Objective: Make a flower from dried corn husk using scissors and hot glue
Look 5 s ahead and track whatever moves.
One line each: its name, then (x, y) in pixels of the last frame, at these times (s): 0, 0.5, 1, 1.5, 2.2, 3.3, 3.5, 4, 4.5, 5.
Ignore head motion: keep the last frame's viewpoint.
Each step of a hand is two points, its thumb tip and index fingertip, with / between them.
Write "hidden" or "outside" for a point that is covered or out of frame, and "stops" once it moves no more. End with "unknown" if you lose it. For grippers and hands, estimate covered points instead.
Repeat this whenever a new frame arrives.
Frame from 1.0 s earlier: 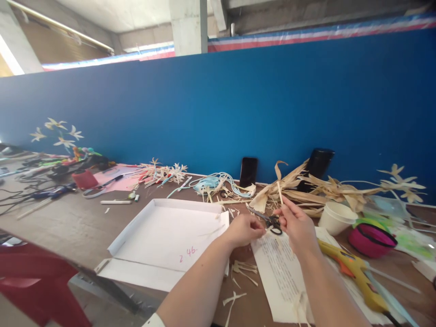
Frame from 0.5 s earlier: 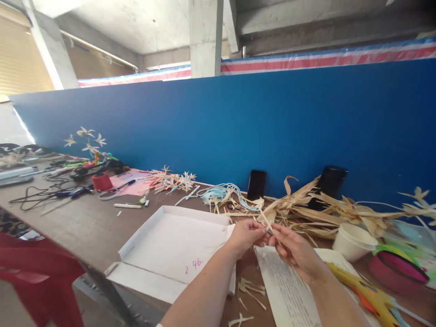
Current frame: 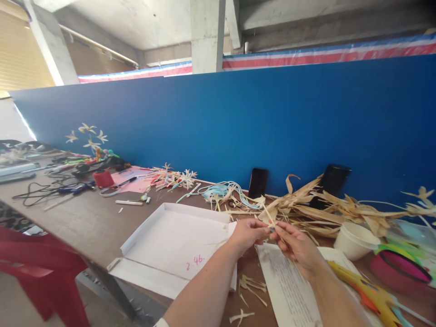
long thin corn husk stick: (274, 224) (280, 226) (288, 231) (292, 229) (287, 227) (286, 229) (286, 229) (285, 229) (285, 230) (281, 230)
right hand: (276, 227)/(272, 223) (275, 226)/(271, 223) (274, 226)/(274, 228) (277, 224)/(278, 227) (273, 226)/(274, 230) (273, 227)/(272, 227) (272, 226)/(272, 226) (272, 227)/(271, 226) (272, 228)/(270, 229) (270, 230)/(269, 232)

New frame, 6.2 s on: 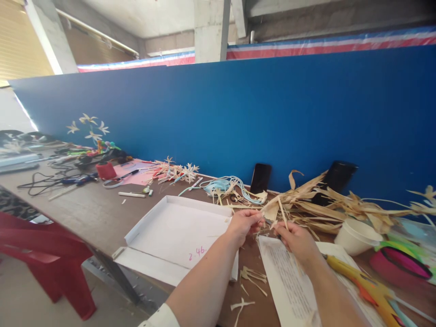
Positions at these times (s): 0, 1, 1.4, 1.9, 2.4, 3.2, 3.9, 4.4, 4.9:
long thin corn husk stick: (286, 225) (292, 225) (285, 222) (271, 226) (276, 220) (267, 227) hidden hidden (294, 213)
small corn husk petal piece: (271, 224) (273, 226) (267, 222) (264, 225) (264, 224) (261, 228) (274, 236) hidden hidden
left hand: (264, 213)/(263, 215) (273, 227)/(271, 227) (269, 219)/(267, 223) (268, 221)/(267, 225) (264, 218)/(264, 222) (264, 221)/(265, 223) (275, 236)/(271, 238) (276, 255)/(274, 242) (273, 247)/(273, 244)
right hand: (276, 226)/(275, 233) (279, 221)/(277, 222) (282, 218)/(274, 213) (270, 226)/(265, 218) (277, 223)/(277, 210) (271, 227)/(266, 216) unknown

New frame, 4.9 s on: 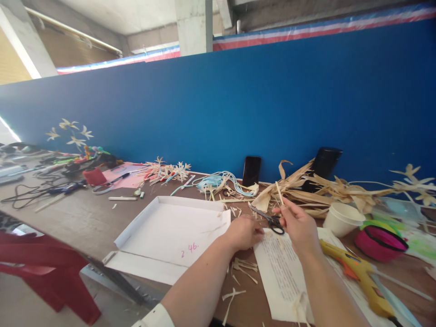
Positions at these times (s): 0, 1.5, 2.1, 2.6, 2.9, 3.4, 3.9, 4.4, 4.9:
long thin corn husk stick: (282, 202) (277, 214) (261, 206) (255, 213) (259, 212) (256, 214) (268, 206) (256, 213) (254, 214)
small corn husk petal piece: hidden (259, 216) (250, 208) (251, 215) (253, 214) (251, 215) (250, 212) (252, 215) (251, 216)
left hand: (264, 237)/(264, 234) (258, 215)/(257, 216) (253, 206)/(252, 210) (253, 210)/(251, 213) stops
right hand: (280, 205)/(282, 196) (263, 214)/(263, 215) (262, 212)/(260, 203) (256, 216)/(253, 208) (261, 214)/(258, 205) (255, 215)/(253, 206) (268, 208)/(268, 199) (257, 215)/(254, 207) (256, 215)/(253, 207)

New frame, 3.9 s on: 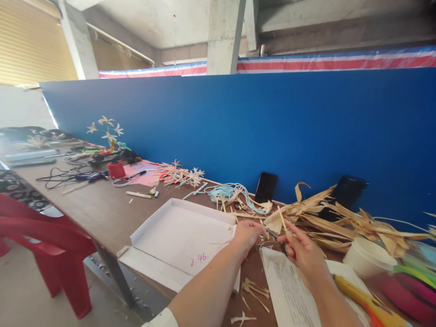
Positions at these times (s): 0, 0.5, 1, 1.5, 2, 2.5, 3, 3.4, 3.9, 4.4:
long thin corn husk stick: (285, 228) (270, 233) (269, 234) (305, 229) (317, 222) (318, 223) (317, 222) (316, 222) (315, 222) (311, 224)
small corn husk petal piece: (264, 231) (266, 234) (265, 235) (274, 238) (274, 247) (274, 247) (279, 252) (285, 261) hidden hidden
left hand: (265, 232)/(265, 232) (266, 231)/(265, 232) (265, 230)/(265, 231) (270, 239)/(270, 240) (274, 248)/(269, 251) (271, 247)/(277, 246) (277, 251)/(277, 253) (289, 265)/(292, 262) (298, 278)/(290, 276) (299, 279)/(292, 273)
right hand: (286, 231)/(285, 220) (272, 235)/(268, 226) (272, 236)/(268, 226) (303, 230)/(306, 222) (313, 228)/(317, 220) (316, 229)/(316, 220) (314, 229)/(313, 220) (313, 229)/(313, 221) (313, 229)/(310, 221) (309, 227)/(306, 220)

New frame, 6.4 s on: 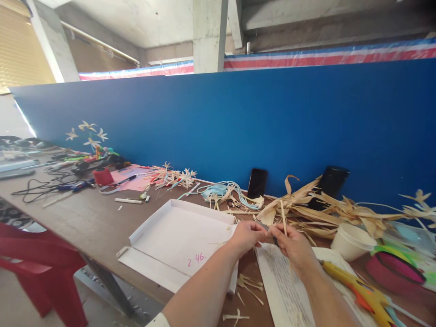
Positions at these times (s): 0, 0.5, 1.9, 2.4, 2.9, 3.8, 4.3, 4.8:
long thin corn husk stick: (285, 230) (290, 230) (273, 222) (262, 226) (266, 223) (261, 226) (269, 222) (281, 223)
small corn husk petal piece: (267, 228) (270, 230) (261, 225) (260, 230) (261, 228) (259, 230) (260, 224) (258, 222)
left hand: (270, 233)/(267, 235) (271, 235)/(269, 233) (259, 229)/(258, 231) (259, 227)/(258, 229) stops
right hand: (272, 226)/(271, 228) (275, 226)/(275, 226) (275, 227)/(271, 216) (266, 230)/(260, 221) (269, 228)/(267, 216) (265, 230)/(260, 221) (272, 228)/(269, 215) (280, 225)/(280, 215)

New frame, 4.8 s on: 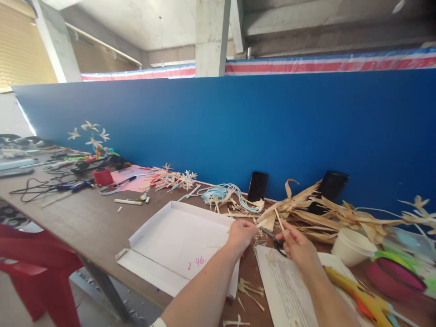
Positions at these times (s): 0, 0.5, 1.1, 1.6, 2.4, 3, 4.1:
long thin corn husk stick: (282, 227) (267, 231) (285, 233) (285, 235) (288, 244) (291, 241) (299, 243)
small corn husk petal piece: (259, 226) (262, 231) (269, 231) (270, 233) (268, 229) (270, 234) (256, 222)
left hand: (258, 229)/(257, 232) (258, 231)/(258, 232) (266, 233)/(266, 235) (266, 228)/(267, 230) (270, 231)/(267, 229) (272, 238)/(268, 240) (258, 225)/(256, 225)
right hand: (281, 229)/(281, 219) (269, 232)/(265, 224) (275, 229)/(274, 227) (275, 229)/(273, 228) (275, 229)/(272, 229) (274, 230)/(273, 227) (291, 226)/(287, 226)

